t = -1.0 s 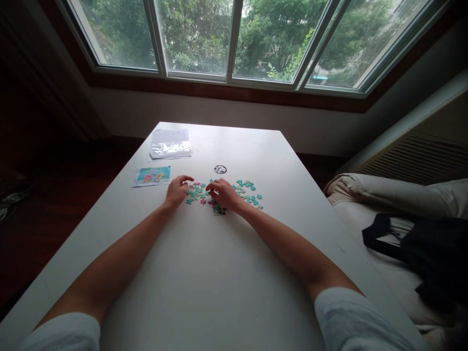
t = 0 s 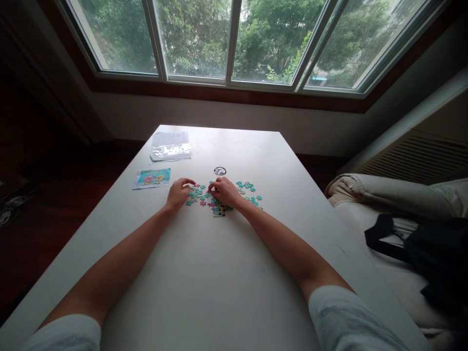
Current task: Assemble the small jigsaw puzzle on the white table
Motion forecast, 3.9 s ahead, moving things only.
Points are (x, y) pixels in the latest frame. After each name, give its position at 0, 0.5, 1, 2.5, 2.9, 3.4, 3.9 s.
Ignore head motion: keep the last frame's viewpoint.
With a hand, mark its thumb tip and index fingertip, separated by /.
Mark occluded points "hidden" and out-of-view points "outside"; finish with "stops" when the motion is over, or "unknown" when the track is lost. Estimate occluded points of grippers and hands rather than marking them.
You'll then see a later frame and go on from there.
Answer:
left hand: (189, 188)/(195, 184) (193, 189)/(199, 189) (203, 194)/(207, 192) (205, 199)/(206, 199) (211, 202)/(212, 200) (206, 201)/(211, 202) (206, 199)/(210, 200)
right hand: (212, 192)/(209, 191) (214, 192)/(211, 193) (213, 195)/(212, 190) (217, 202)/(214, 198) stops

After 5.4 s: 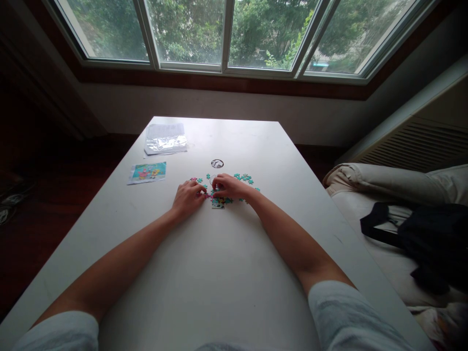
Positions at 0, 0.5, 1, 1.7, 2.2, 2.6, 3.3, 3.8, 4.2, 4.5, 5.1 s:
pink jigsaw piece: (206, 195) (200, 195) (202, 196) (200, 199) stops
left hand: (205, 195)/(206, 194) (194, 190)/(199, 190) (202, 197)/(205, 196) (198, 197)/(201, 197) (195, 188)/(195, 189) (187, 183)/(193, 181) (192, 186)/(194, 187) stops

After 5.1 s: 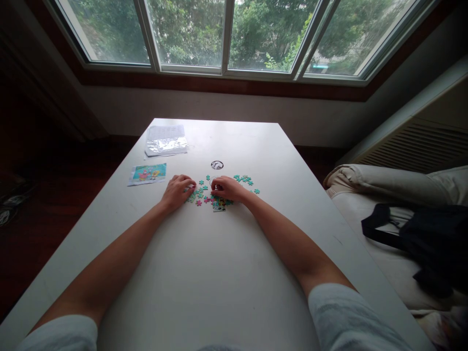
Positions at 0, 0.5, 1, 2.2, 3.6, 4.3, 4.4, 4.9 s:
red-pink and teal jigsaw piece: (195, 185) (193, 186) (193, 186) (195, 187) (199, 186) (203, 187) (204, 188) (207, 194)
left hand: (194, 188)/(197, 186) (193, 188)/(192, 188) (193, 187)/(195, 188) (196, 190)/(195, 192) (201, 187)/(199, 187) (201, 189)/(203, 191) (202, 190)/(203, 192) (202, 195)/(203, 196)
right hand: (212, 193)/(214, 191) (213, 193)/(214, 191) (212, 190)/(213, 190) (216, 197)/(216, 191) (206, 188)/(205, 189) (205, 186)/(206, 185) (204, 186)/(206, 186) (207, 191)/(209, 191)

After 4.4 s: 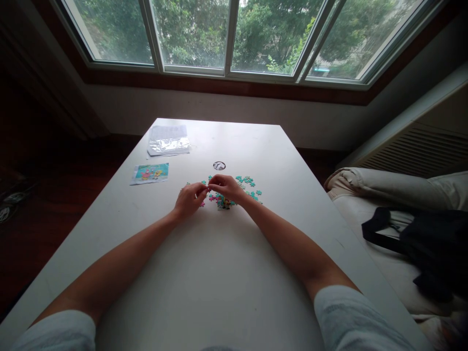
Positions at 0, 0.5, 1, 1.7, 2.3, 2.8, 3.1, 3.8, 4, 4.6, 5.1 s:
red-pink and teal jigsaw piece: (208, 188) (211, 194) (213, 199) (212, 198) (216, 200) (217, 200) (218, 200) (219, 199) (219, 199) hidden hidden
left hand: (206, 190)/(207, 193) (205, 195)/(207, 197) (208, 200)/(209, 201) (208, 199)/(209, 201) (212, 204)/(215, 203) (213, 207)/(219, 205) (213, 208)/(219, 206) (213, 205)/(219, 204) (212, 204)/(217, 204) (213, 208)/(222, 205) (217, 218)/(227, 212)
right hand: (209, 187)/(210, 187) (211, 191)/(212, 191) (214, 197)/(215, 198) (215, 199)/(216, 198) (221, 202)/(218, 199) (233, 183)/(230, 183) (243, 182)/(241, 182) (233, 191)/(231, 191) (234, 192)/(234, 190) (229, 187)/(227, 186) (227, 188)/(225, 185)

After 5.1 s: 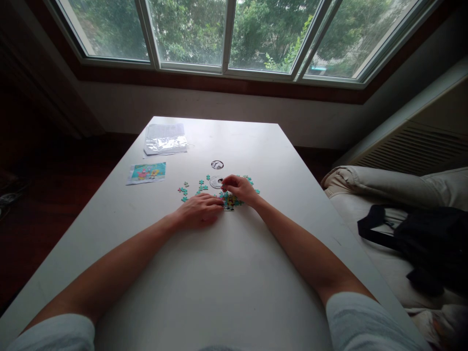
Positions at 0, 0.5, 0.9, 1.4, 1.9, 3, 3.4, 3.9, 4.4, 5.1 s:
left hand: (215, 218)/(225, 212) (216, 222)/(226, 213) (214, 223)/(227, 214) (215, 222)/(226, 214) (215, 222)/(226, 214) (216, 213)/(223, 202) (212, 209)/(219, 199) (211, 208)/(220, 200) (209, 203)/(217, 196) (199, 197)/(207, 196)
right hand: (224, 188)/(223, 185) (223, 188)/(220, 187) (222, 191)/(219, 191) (221, 191)/(220, 191) (220, 192)/(219, 192) (249, 203)/(246, 201) (246, 202)/(242, 197) (242, 195)/(240, 192) (239, 193)/(238, 194) (233, 192)/(231, 191)

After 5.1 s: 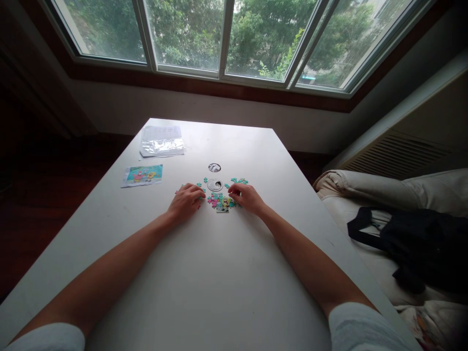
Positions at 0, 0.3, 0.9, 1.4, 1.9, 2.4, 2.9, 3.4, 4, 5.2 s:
pink jigsaw piece: hidden hidden hidden hidden hidden (198, 206) (200, 204) (203, 201) (206, 201) (208, 203)
yellowish multicolored jigsaw piece: (230, 194) (225, 193) (226, 194) (222, 198) (214, 207) (213, 209) (212, 213) (211, 217) stops
left hand: (197, 200)/(206, 199) (202, 198)/(206, 200) (205, 200)/(210, 202) (207, 206)/(214, 205) (208, 205)/(213, 206) (193, 197)/(202, 200) (200, 207)/(202, 206) (203, 204)/(206, 204) (204, 205)/(206, 205) (207, 207)/(207, 206)
right hand: (231, 195)/(230, 194) (227, 196)/(223, 191) (228, 192)/(228, 192) (223, 198)/(223, 197) (217, 207)/(215, 205) (217, 209)/(216, 206) (214, 216)/(212, 214) (221, 204)/(219, 203) stops

